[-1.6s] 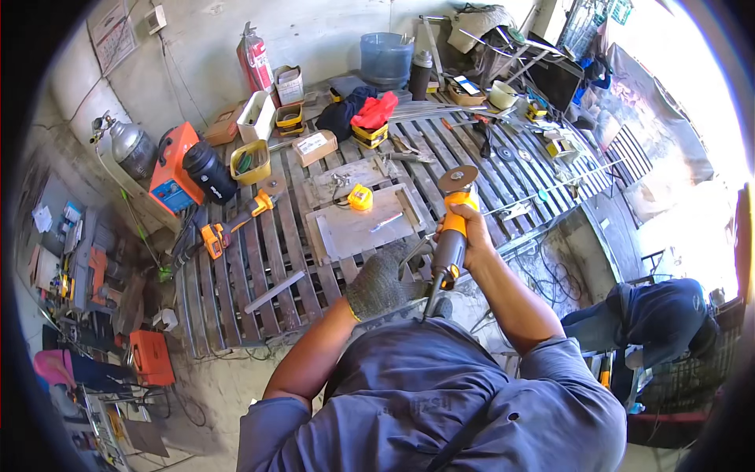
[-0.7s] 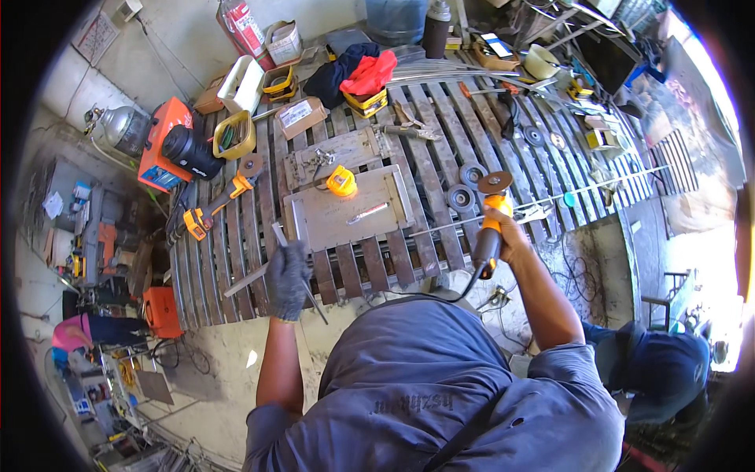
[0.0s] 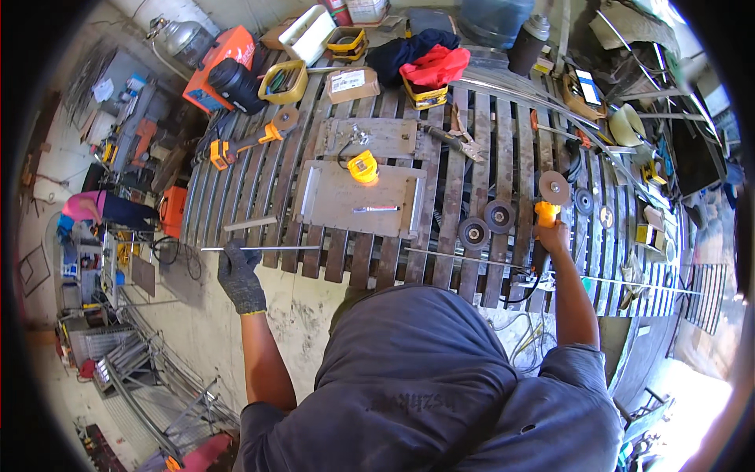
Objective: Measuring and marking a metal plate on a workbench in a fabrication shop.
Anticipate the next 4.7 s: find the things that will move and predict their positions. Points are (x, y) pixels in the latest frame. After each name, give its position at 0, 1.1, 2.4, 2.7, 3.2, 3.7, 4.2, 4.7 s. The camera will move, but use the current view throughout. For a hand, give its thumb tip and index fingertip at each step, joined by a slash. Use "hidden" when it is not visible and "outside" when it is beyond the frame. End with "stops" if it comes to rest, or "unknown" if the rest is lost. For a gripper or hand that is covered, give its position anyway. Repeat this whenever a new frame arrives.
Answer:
short thin metal rod: (260, 248) (338, 223) (309, 168) (312, 167) (319, 161) (310, 158) stops
left hand: (229, 244)/(241, 241) (324, 213)/(335, 218) (320, 165)/(317, 164) (324, 168)/(318, 162) (326, 166)/(320, 158) (308, 166)/(307, 155) (312, 218)/(311, 208) (296, 222)/(291, 213)
right hand: (536, 229)/(548, 227) (486, 239)/(497, 222) (478, 215)/(487, 196) (482, 226)/(493, 209) (462, 231)/(467, 220) (422, 230)/(425, 222) (464, 208)/(472, 201) (437, 216)/(442, 207)

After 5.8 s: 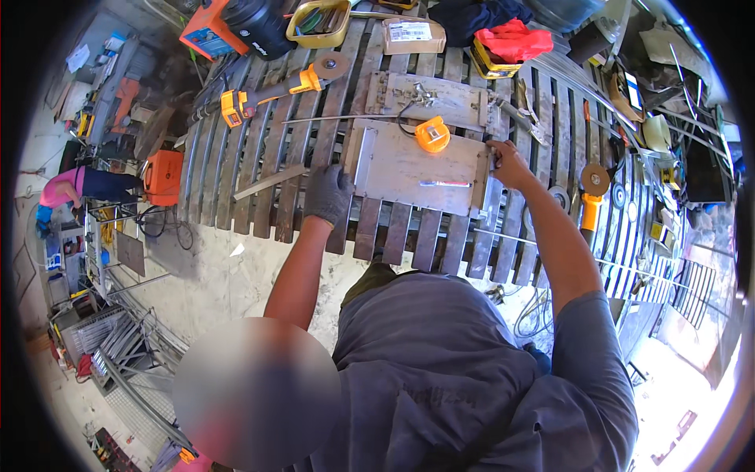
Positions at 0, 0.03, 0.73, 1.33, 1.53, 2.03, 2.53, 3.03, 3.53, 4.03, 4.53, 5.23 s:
large rectangular metal plate: (418, 168) (418, 167) (409, 177) (387, 194) (380, 199) (375, 215) (374, 218) (376, 218) (385, 217) (382, 218) (391, 219) (384, 220)
left hand: (345, 173)/(337, 163) (354, 175)/(345, 164) (348, 191)/(332, 181) (322, 209)/(314, 199) (318, 216)/(308, 205) (312, 230)/(302, 220) (309, 233)/(296, 219) (306, 233)/(294, 219) (324, 243)/(306, 214) (326, 245)/(308, 217) (330, 244)/(314, 224) (312, 239)/(304, 215)
right hand: (492, 176)/(489, 144) (492, 176)/(489, 144) (480, 180)/(479, 152) (456, 197)/(456, 166) (451, 202)/(451, 170) (446, 216)/(445, 183) (445, 218)/(443, 184) (441, 213)/(449, 184) (466, 195)/(467, 171) (464, 224)/(455, 181) (472, 209)/(458, 179) (468, 243)/(466, 223)

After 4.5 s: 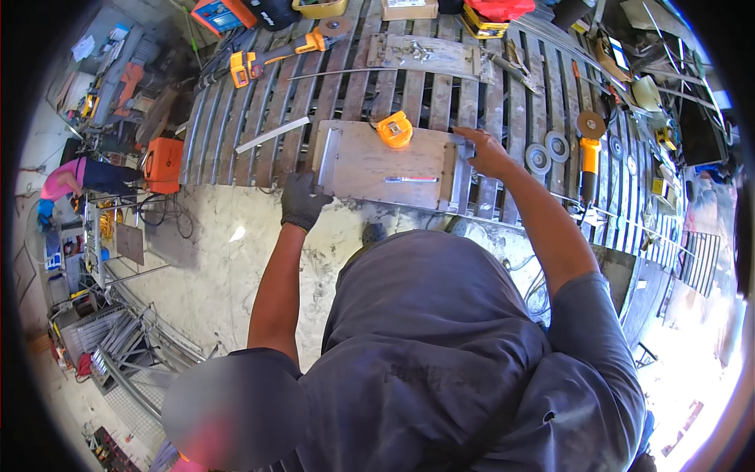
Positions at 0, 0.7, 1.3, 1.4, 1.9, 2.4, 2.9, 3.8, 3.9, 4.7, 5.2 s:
metal locking pliers: (517, 70) (517, 70) (517, 70) (517, 70) (517, 70) (508, 63) (533, 58) (413, 219) (420, 224) (468, 255) (466, 273)
left hand: (330, 200)/(314, 180) (312, 197)/(303, 175) (313, 197)/(311, 174) (311, 201)/(310, 178) (209, 219)/(227, 217) (303, 278)/(292, 245) (315, 258)/(317, 197) (442, 195)/(450, 197) (447, 198)/(457, 207) (452, 271)/(455, 263) (448, 271)/(453, 265)
right hand: (472, 157)/(455, 129) (471, 187)/(467, 167) (478, 200)/(484, 171) (490, 189)/(497, 161) (515, 114)/(523, 99) (493, 81)/(499, 64) (522, 76)/(526, 60) (424, 269)/(451, 248) (416, 280)/(433, 262) (455, 277)/(462, 266) (459, 285)/(455, 284)

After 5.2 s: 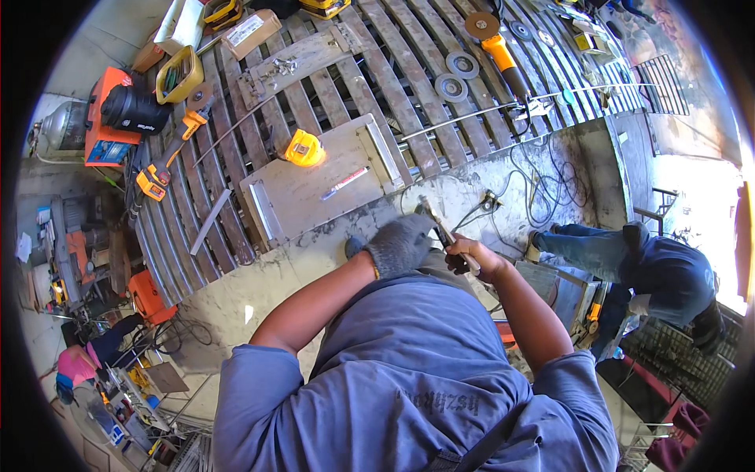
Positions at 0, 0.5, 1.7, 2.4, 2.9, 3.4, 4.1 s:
metal locking pliers: (446, 236) (426, 221) (421, 215) (424, 213) (428, 212) (430, 208) (430, 205)
left hand: (431, 242)/(432, 234) (365, 144)/(368, 117) (370, 147)/(373, 128) (365, 116)/(353, 114) (354, 119)/(346, 120) (356, 121)/(349, 124) (283, 142)/(279, 131)
right hand: (449, 248)/(446, 248) (427, 227)/(429, 239) (418, 217)/(423, 229) (422, 216)/(427, 228) (428, 217)/(426, 225) (428, 214)/(427, 222) (431, 211)/(434, 219)

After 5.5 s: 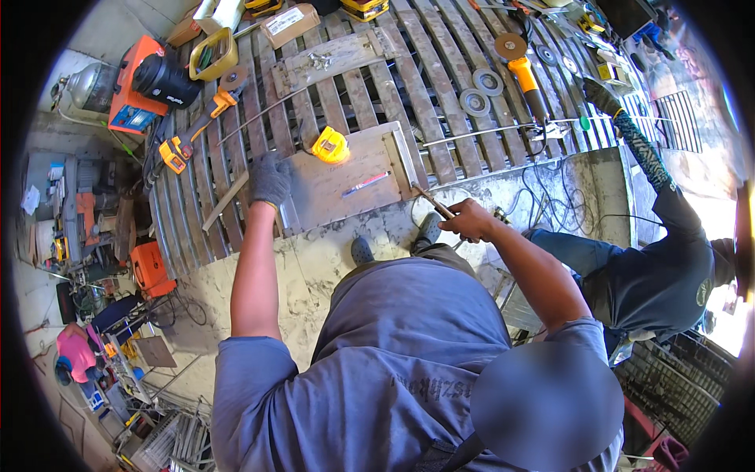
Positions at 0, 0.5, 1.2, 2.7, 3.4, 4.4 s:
left hand: (285, 160)/(280, 157) (458, 215)/(468, 222) (451, 213)/(455, 215) (456, 212)/(458, 220) (459, 211)/(461, 216) (391, 144)/(399, 135)
right hand: (441, 224)/(446, 222) (447, 234)/(464, 195) (473, 236)/(467, 251) (457, 227)/(462, 229) (481, 230)/(476, 245) (457, 229)/(459, 231)

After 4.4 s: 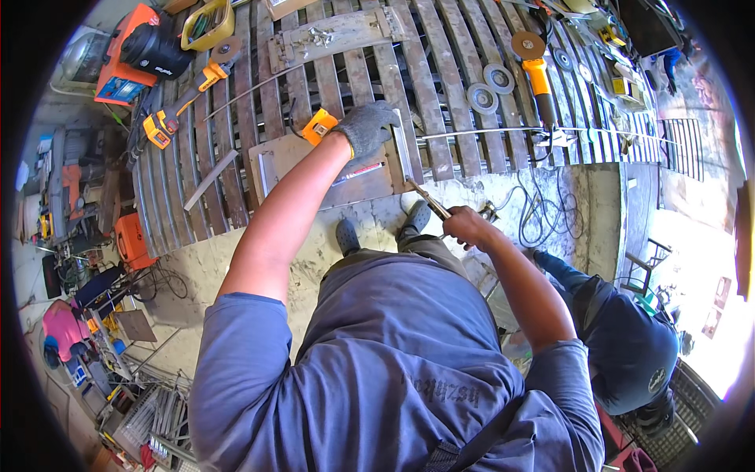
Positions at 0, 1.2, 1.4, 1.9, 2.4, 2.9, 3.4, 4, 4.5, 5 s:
left hand: (387, 132)/(396, 123) (380, 134)/(391, 128) (383, 133)/(394, 126) (375, 125)/(392, 113) (399, 127)/(386, 102) (399, 120)/(395, 105) (399, 126)/(386, 106) (397, 125)/(386, 105) (308, 151)/(302, 149) (275, 217)/(264, 212)
right hand: (448, 228)/(449, 229) (432, 219)/(445, 220) (431, 219)/(445, 221) (429, 223)/(450, 224) (438, 231)/(451, 223) (438, 229)/(449, 221) (432, 229)/(441, 220) (426, 223)/(436, 216) (475, 224)/(484, 217) outside

